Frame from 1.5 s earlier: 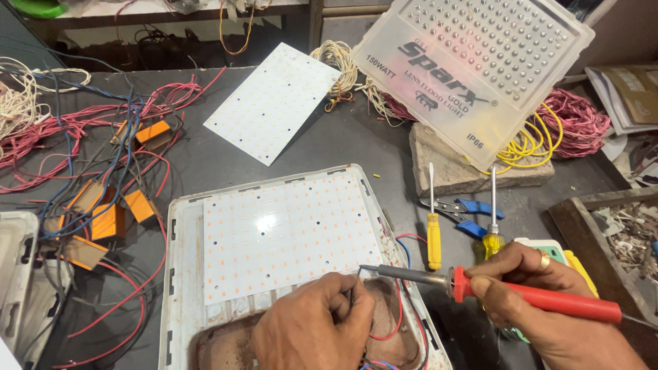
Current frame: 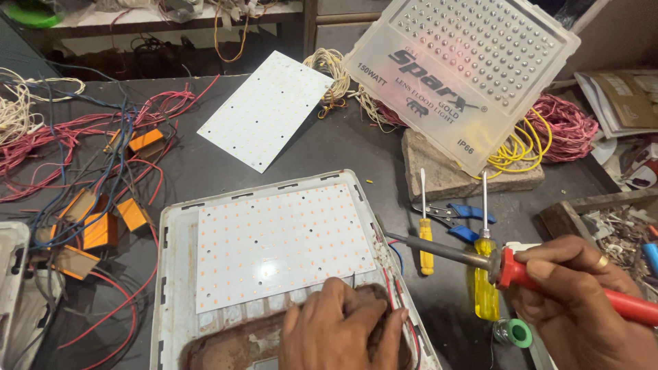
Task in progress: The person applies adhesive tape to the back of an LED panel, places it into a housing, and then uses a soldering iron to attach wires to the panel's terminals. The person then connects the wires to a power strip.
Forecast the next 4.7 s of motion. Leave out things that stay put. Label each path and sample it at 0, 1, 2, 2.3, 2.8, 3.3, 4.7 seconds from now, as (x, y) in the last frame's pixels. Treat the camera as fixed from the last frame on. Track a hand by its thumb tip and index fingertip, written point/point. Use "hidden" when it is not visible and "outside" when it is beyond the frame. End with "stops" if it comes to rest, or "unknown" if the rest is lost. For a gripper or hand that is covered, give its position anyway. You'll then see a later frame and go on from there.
red-handled soldering iron: (504, 267) (542, 256) (549, 252) (552, 251) (571, 244) (630, 238) (560, 254)
thin black lead wire: (354, 283) (358, 309) (356, 293) stops
left hand: (398, 321)/(383, 308) (355, 298)/(349, 291) (380, 353)/(372, 329) (368, 349)/(357, 335) (385, 339)/(369, 330) (369, 311)/(365, 312) (335, 314)/(328, 323)
right hand: (544, 272)/(534, 265) (588, 259)/(571, 260) (599, 256)/(574, 272) (603, 258)/(580, 279) (625, 251)/(603, 254) outside/(631, 241) (599, 265)/(590, 265)

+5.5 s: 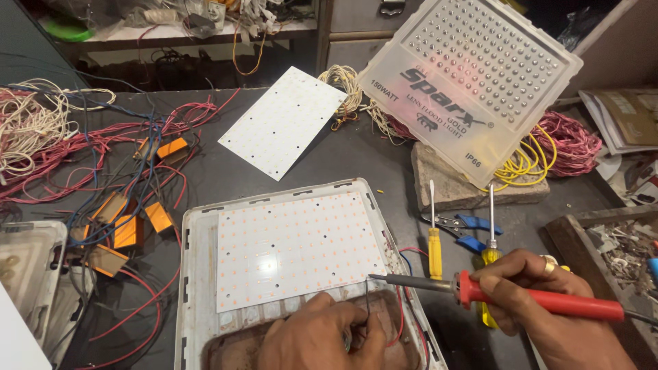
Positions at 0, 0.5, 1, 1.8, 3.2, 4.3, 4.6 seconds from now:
red-handled soldering iron: (464, 289) (463, 290) (464, 290) (463, 292) (506, 271) (501, 237) (448, 233)
green spool of solder wire: (347, 338) (347, 338) (347, 338) (347, 338) (353, 345) (340, 298) (375, 314)
thin black lead wire: (367, 302) (369, 305) (367, 304) (368, 306) (380, 321) (377, 310) (377, 310)
left hand: (376, 325)/(363, 329) (377, 326)/(364, 332) (376, 327)/(363, 331) (379, 326)/(364, 331) (397, 343)/(363, 351) (361, 294)/(352, 281) (403, 316)/(394, 300)
right hand: (491, 278)/(491, 282) (488, 281)/(492, 285) (491, 283)/(490, 284) (488, 286)/(490, 286) (543, 269)/(538, 267) (558, 253)/(528, 238) (458, 275)/(456, 256)

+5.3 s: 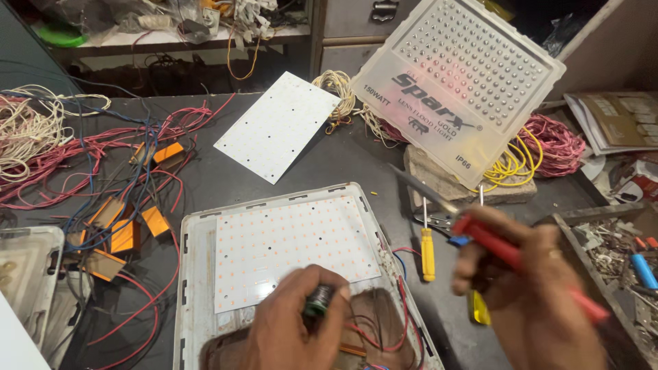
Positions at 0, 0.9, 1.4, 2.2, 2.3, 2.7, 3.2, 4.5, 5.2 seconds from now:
red-handled soldering iron: (463, 223) (469, 260) (468, 265) (448, 273) (446, 273) (446, 273) (444, 273) (444, 276) (460, 270)
green spool of solder wire: (320, 302) (334, 290) (335, 290) (337, 296) (337, 296) (337, 295) stops
right hand: (541, 237)/(477, 218) (503, 254)/(493, 258) (500, 254)/(500, 270) (471, 260)/(470, 275) (468, 258)/(469, 274) (469, 260)/(467, 274) (468, 260)/(466, 274) (467, 266)/(466, 274) (484, 256)/(484, 271)

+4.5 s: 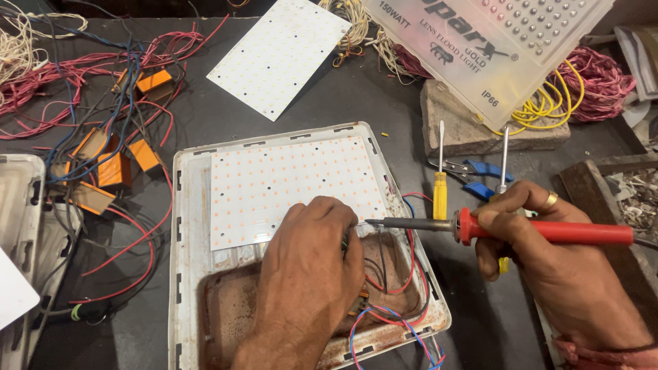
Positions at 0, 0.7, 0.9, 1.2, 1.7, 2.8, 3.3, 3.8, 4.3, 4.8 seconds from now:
red-handled soldering iron: (465, 226) (484, 219) (478, 223) (468, 225) (466, 226) (530, 218) (529, 217) (501, 221) (495, 226) (483, 224)
right hand: (493, 215)/(490, 225) (516, 204)/(513, 221) (512, 205)/(511, 225) (500, 207)/(494, 227) (494, 209)/(495, 228) (554, 204)/(545, 229) (555, 200)/(548, 224) (535, 206)/(518, 225) (528, 214)/(519, 236) (516, 210)/(509, 229)

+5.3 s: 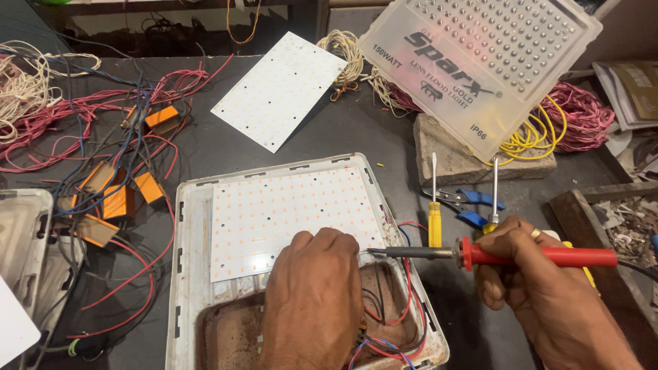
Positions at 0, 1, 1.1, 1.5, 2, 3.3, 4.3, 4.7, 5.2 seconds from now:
red-handled soldering iron: (466, 254) (463, 258) (463, 259) (463, 260) (479, 256) (487, 252) (470, 257) stops
right hand: (493, 237)/(493, 260) (489, 244)/(488, 263) (490, 247)/(488, 264) (489, 253)/(488, 262) (511, 247)/(513, 262) (518, 239)/(514, 258) (497, 245)/(494, 264) stops

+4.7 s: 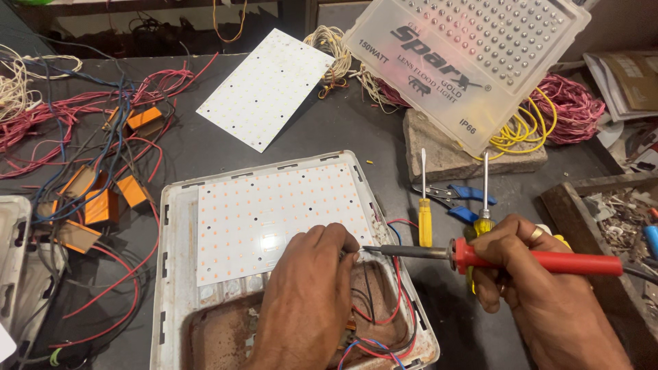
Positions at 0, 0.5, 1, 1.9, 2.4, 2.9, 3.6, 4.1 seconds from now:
red-handled soldering iron: (460, 255) (460, 255) (459, 256) (488, 247) (478, 250) (467, 251) (462, 252) (462, 253)
green spool of solder wire: hidden hidden hidden (328, 251) (341, 249) (344, 247) hidden hidden
left hand: (351, 257)/(346, 252) (351, 258)/(345, 253) (350, 255)/(347, 250) (346, 249)/(337, 238) (343, 252)/(344, 233) stops
right hand: (483, 243)/(484, 260) (486, 242)/(482, 261) (485, 245)/(486, 262) (521, 234)/(523, 258) (508, 239)/(506, 257) (493, 237)/(493, 259) (486, 237)/(488, 259) (484, 239)/(487, 260)

